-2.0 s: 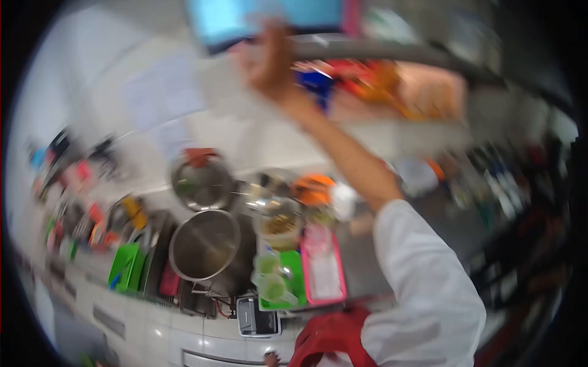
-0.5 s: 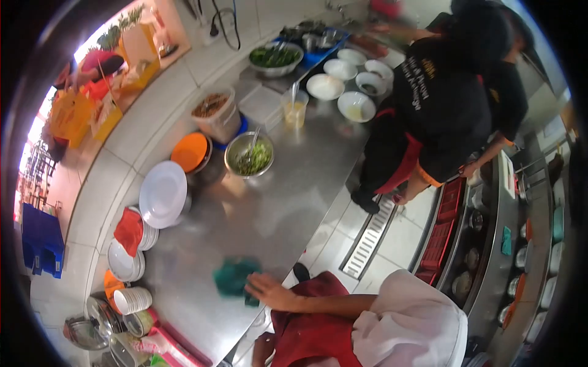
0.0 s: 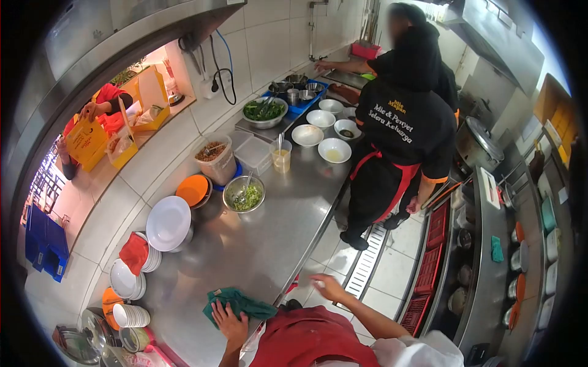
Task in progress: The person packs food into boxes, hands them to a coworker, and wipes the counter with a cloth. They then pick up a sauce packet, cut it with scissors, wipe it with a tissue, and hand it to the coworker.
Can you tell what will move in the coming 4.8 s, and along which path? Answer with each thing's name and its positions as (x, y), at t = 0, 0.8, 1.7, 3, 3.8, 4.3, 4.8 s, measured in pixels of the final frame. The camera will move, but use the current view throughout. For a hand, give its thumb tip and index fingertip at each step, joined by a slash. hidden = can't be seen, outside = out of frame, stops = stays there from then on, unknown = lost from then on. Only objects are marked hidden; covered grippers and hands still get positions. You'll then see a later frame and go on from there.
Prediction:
green cloth: (237, 306) (261, 265) (289, 204) (298, 211) (305, 201) (302, 206) (307, 206)
left hand: (241, 315)/(226, 306) (270, 271)/(259, 259) (323, 217)/(314, 203) (273, 182)/(274, 177) (279, 213)/(279, 209) (285, 222)/(274, 221) (296, 218)/(290, 210)
right hand: (313, 285)/(309, 278) (342, 320)/(342, 322) (379, 328)/(377, 331) (328, 207)/(328, 204) (344, 192)/(341, 191) (330, 197)/(340, 190) (324, 188)/(322, 188)

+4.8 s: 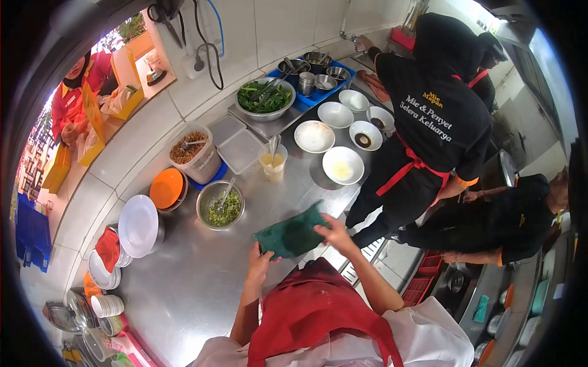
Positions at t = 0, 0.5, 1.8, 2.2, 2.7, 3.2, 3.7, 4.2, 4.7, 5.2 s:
green cloth: (292, 234) (280, 231) (297, 217) stops
red sauce packet: hidden hidden hidden (76, 177) (95, 217) (153, 273) (226, 298) (282, 204) (250, 154) (250, 154)
translucent square container lid: (241, 150) (241, 150) (241, 150) (241, 150) (241, 150) (241, 150) (241, 150) (241, 150) (227, 176) (216, 232)
left hand: (274, 251)/(269, 238) (262, 261)/(257, 253) (173, 345)/(174, 344) (151, 334)/(153, 332) (137, 320)/(139, 317) (126, 297)/(132, 292) (215, 296)/(216, 294) (233, 168)/(221, 166) (216, 190)/(201, 182) (214, 252)/(197, 249)
right hand: (314, 228)/(313, 224) (282, 247)/(280, 229) (152, 251)/(147, 240) (69, 180)/(69, 174) (72, 220)/(70, 212) (123, 273)/(126, 267) (275, 238)/(282, 246) (278, 198)/(279, 192) (250, 130)/(248, 125) (243, 151)/(242, 152)

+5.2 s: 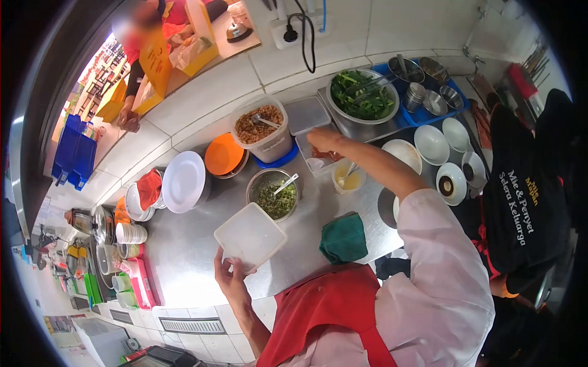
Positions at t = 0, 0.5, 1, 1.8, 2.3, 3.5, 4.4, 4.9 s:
green cloth: (344, 239) (344, 239) (344, 239) (340, 239) (347, 226) (370, 236) (361, 230) (359, 230)
red sauce packet: hidden (328, 155) (303, 197) (318, 234) (327, 223) (322, 223) (324, 229) (326, 230)
translucent square container lid: (251, 237) (289, 252) (285, 248) stops
left hand: (240, 259)/(225, 245) (276, 266)/(265, 252) (289, 208)/(286, 197) (313, 225)/(313, 219) (327, 223)/(326, 216) (326, 236)/(329, 229) (324, 233)/(327, 220) (325, 234)/(327, 221)
right hand: (318, 148)/(317, 148) (325, 151)/(323, 151) (310, 193)/(313, 184) (340, 243)/(341, 231) (351, 233)/(345, 222) (377, 245)/(364, 227) (339, 231)/(336, 228) (337, 227)/(336, 223)

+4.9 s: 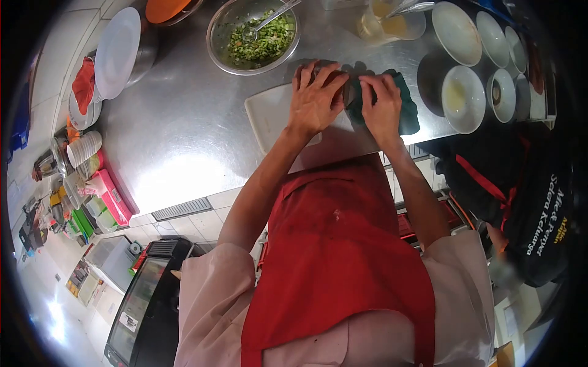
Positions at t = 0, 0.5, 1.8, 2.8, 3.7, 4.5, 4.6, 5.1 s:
green cloth: (390, 103) (391, 101) (383, 101) (385, 105) (379, 109) stops
red sauce packet: (342, 92) (342, 88) (340, 88) (341, 91) (403, 199) (428, 235) (422, 234) (428, 221)
left hand: (339, 98)/(346, 78) (337, 102)/(347, 75) (339, 100)/(345, 74) (336, 100)/(347, 72) (408, 165)/(415, 152) (430, 205)/(422, 166) (426, 201)/(417, 164) (419, 191)/(410, 158)
right hand: (359, 90)/(359, 84) (353, 92)/(353, 86) (361, 100)/(351, 88) (356, 101)/(351, 93) (433, 173)/(422, 163) (451, 196)/(438, 189) (444, 187)/(430, 187) (466, 158)/(441, 168)

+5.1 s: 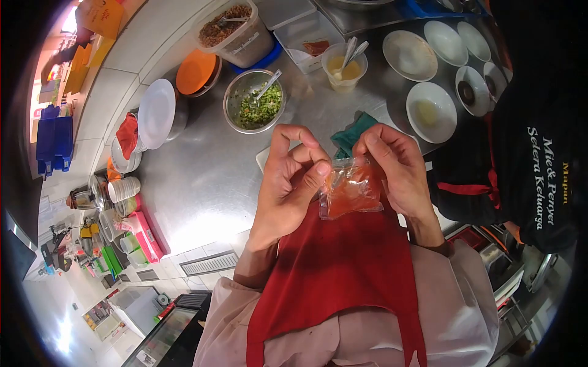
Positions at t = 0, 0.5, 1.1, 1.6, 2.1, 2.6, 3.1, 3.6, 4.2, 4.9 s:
red sauce packet: (352, 187) (321, 190) (275, 193) (261, 194) (258, 195) (187, 188) (168, 189) (158, 191) (162, 195) (208, 203)
left hand: (328, 163)/(312, 144) (308, 164)/(298, 146) (267, 177)/(274, 182) (253, 178)/(258, 182) (247, 181)/(252, 184) (171, 180)/(178, 178) (153, 183)/(158, 179) (144, 191)/(154, 185) (144, 199)/(156, 188) (189, 211)/(205, 183)
right hand: (366, 136)/(357, 152) (318, 166)/(325, 168) (289, 123)/(296, 130) (278, 115)/(291, 124) (281, 94)/(299, 109) outside unknown

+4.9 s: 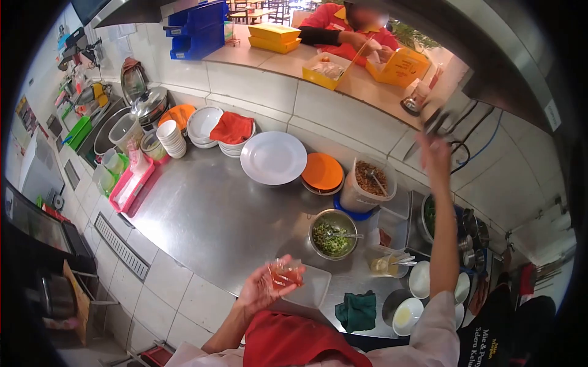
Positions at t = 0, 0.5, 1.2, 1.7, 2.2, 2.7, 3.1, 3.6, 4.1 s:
red sauce packet: (286, 273) (251, 255) (217, 234) (218, 230) (217, 226) (211, 232) (214, 226) (190, 196) (180, 196)
black-handled scissors: (430, 128) (260, 255) (258, 245) stops
left hand: (268, 264)/(292, 259) (209, 270)/(227, 257) (218, 230)/(222, 222) (221, 229)/(222, 224) (218, 223)/(218, 217) (216, 222)/(217, 225) (216, 218)/(215, 223) (188, 182)/(193, 186) (182, 186)/(183, 191)
right hand: (419, 139)/(416, 149) (258, 252)/(251, 244) (224, 225)/(225, 230) (227, 226)/(230, 234) (223, 223)/(226, 231) (218, 226)/(221, 231) (222, 232)/(224, 236) (271, 214)/(264, 233) (190, 193)/(191, 192)

